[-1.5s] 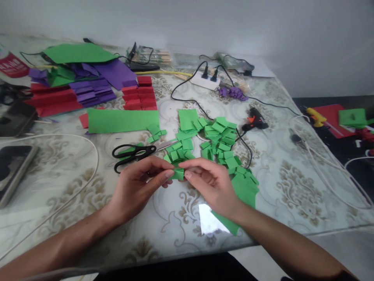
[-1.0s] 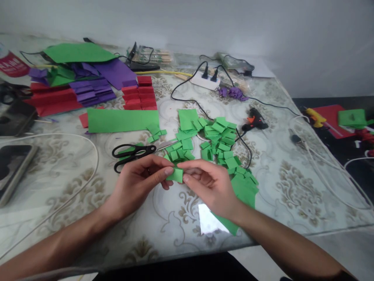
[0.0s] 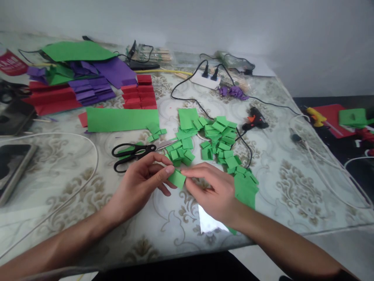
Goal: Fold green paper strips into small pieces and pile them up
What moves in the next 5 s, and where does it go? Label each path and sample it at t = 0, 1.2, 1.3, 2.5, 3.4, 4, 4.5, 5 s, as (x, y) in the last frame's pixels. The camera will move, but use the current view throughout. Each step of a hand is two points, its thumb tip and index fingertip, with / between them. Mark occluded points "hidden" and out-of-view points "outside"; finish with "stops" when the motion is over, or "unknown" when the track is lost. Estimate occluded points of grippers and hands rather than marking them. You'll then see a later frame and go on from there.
left hand: (177, 167)/(173, 167) (173, 171)/(176, 173) (173, 171)/(176, 173) (176, 174)/(177, 173) stops
right hand: (189, 174)/(181, 176) (187, 176)/(183, 177) (187, 176)/(183, 177) (184, 180)/(183, 175) (182, 177)/(180, 168) (180, 175)/(181, 172) (177, 176)/(180, 174) (175, 178)/(178, 172)

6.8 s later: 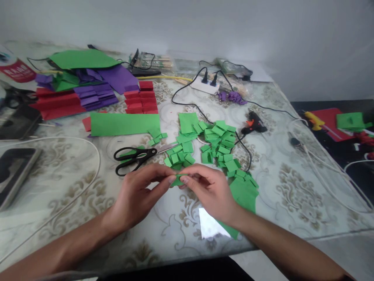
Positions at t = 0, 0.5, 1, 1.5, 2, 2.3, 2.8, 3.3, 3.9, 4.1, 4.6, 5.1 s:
left hand: (172, 177)/(175, 177) (173, 178)/(176, 177) (171, 176)/(173, 177) (172, 179)/(175, 180) (173, 182)/(177, 183) (173, 183)/(175, 186) (167, 176)/(167, 179) (167, 173)/(167, 176) (168, 176)/(171, 177) (167, 179)/(173, 178) (172, 181)/(174, 181) (167, 178)/(169, 180)
right hand: (180, 177)/(178, 177) (180, 176)/(180, 179) (183, 173)/(181, 174) (180, 178)/(180, 179) (180, 183)/(180, 184) (182, 185)/(182, 187) (183, 179)/(185, 180) (184, 175)/(186, 177) (182, 177)/(184, 177) (182, 178)/(182, 179) (180, 181)/(180, 182) (183, 177)/(184, 178)

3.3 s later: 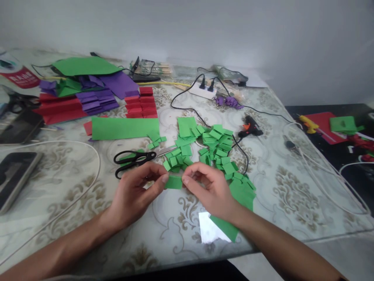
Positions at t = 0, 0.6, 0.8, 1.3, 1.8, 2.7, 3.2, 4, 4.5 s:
left hand: (166, 176)/(166, 179) (167, 179)/(169, 180) (166, 182)/(172, 180) (170, 184)/(172, 184) (166, 180)/(167, 182) (171, 186)/(170, 192) (172, 185)/(167, 196) (171, 186)/(166, 195) (174, 189)/(172, 195)
right hand: (183, 178)/(184, 180) (181, 179)/(182, 179) (180, 181)/(180, 182) (179, 183)/(179, 185) (181, 180)/(182, 181) (177, 185)/(179, 188) (174, 188)/(180, 191) (172, 191)/(183, 196) (174, 193)/(184, 195)

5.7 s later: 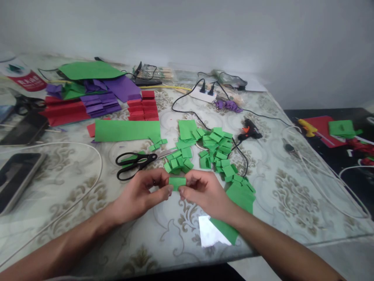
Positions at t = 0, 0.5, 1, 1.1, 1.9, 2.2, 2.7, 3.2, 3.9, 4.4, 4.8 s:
small folded green paper strip: (177, 183) (175, 186) (175, 192) (175, 193) (174, 193) (176, 187) (177, 185) (176, 189) (178, 181) stops
right hand: (176, 190)/(186, 193) (176, 194)/(184, 194) (176, 191)/(182, 192) (176, 190)/(181, 191) (175, 190)/(181, 190) (172, 198)/(184, 201) (169, 197)/(177, 201) (172, 192)/(182, 198) (181, 178)/(185, 183) (176, 184)/(182, 185) (175, 186)/(185, 190)

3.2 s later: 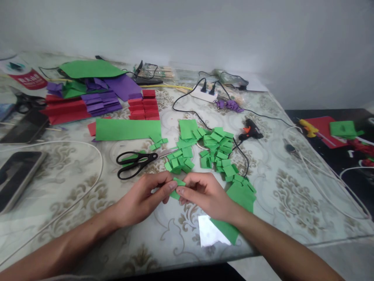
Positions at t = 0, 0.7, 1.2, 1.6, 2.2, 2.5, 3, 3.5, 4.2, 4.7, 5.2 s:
small folded green paper strip: (177, 188) (179, 180) (176, 183) (177, 181) (178, 177) (177, 179) (178, 179) (178, 177) (176, 183) (172, 186) (185, 171)
left hand: (176, 183)/(168, 200) (178, 186)/(173, 193) (177, 188)/(171, 195) (177, 186)/(170, 193) (175, 175)/(169, 192) (177, 182)/(176, 174) (181, 188)/(178, 173) (178, 182)/(174, 170) (175, 174)/(172, 168) (169, 175)/(172, 171) (138, 157)/(145, 155)
right hand: (173, 192)/(183, 198) (182, 178)/(185, 183) (177, 183)/(183, 185) (176, 186)/(186, 189) (176, 188)/(176, 170) (177, 187)/(176, 174) (182, 184)/(175, 176) (185, 181)/(176, 175) (189, 182)/(172, 179) (177, 186)/(170, 174) (182, 177)/(185, 165)

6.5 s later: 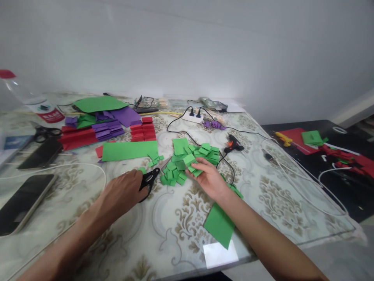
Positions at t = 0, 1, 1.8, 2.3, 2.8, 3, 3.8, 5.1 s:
black-handled scissors: (153, 176) (162, 178) (169, 188) (170, 185) stops
left hand: (143, 184)/(139, 187) (164, 198)/(155, 194) (166, 203)/(158, 199) (162, 195)/(157, 198) (160, 195)/(153, 200) (159, 195)/(153, 200) stops

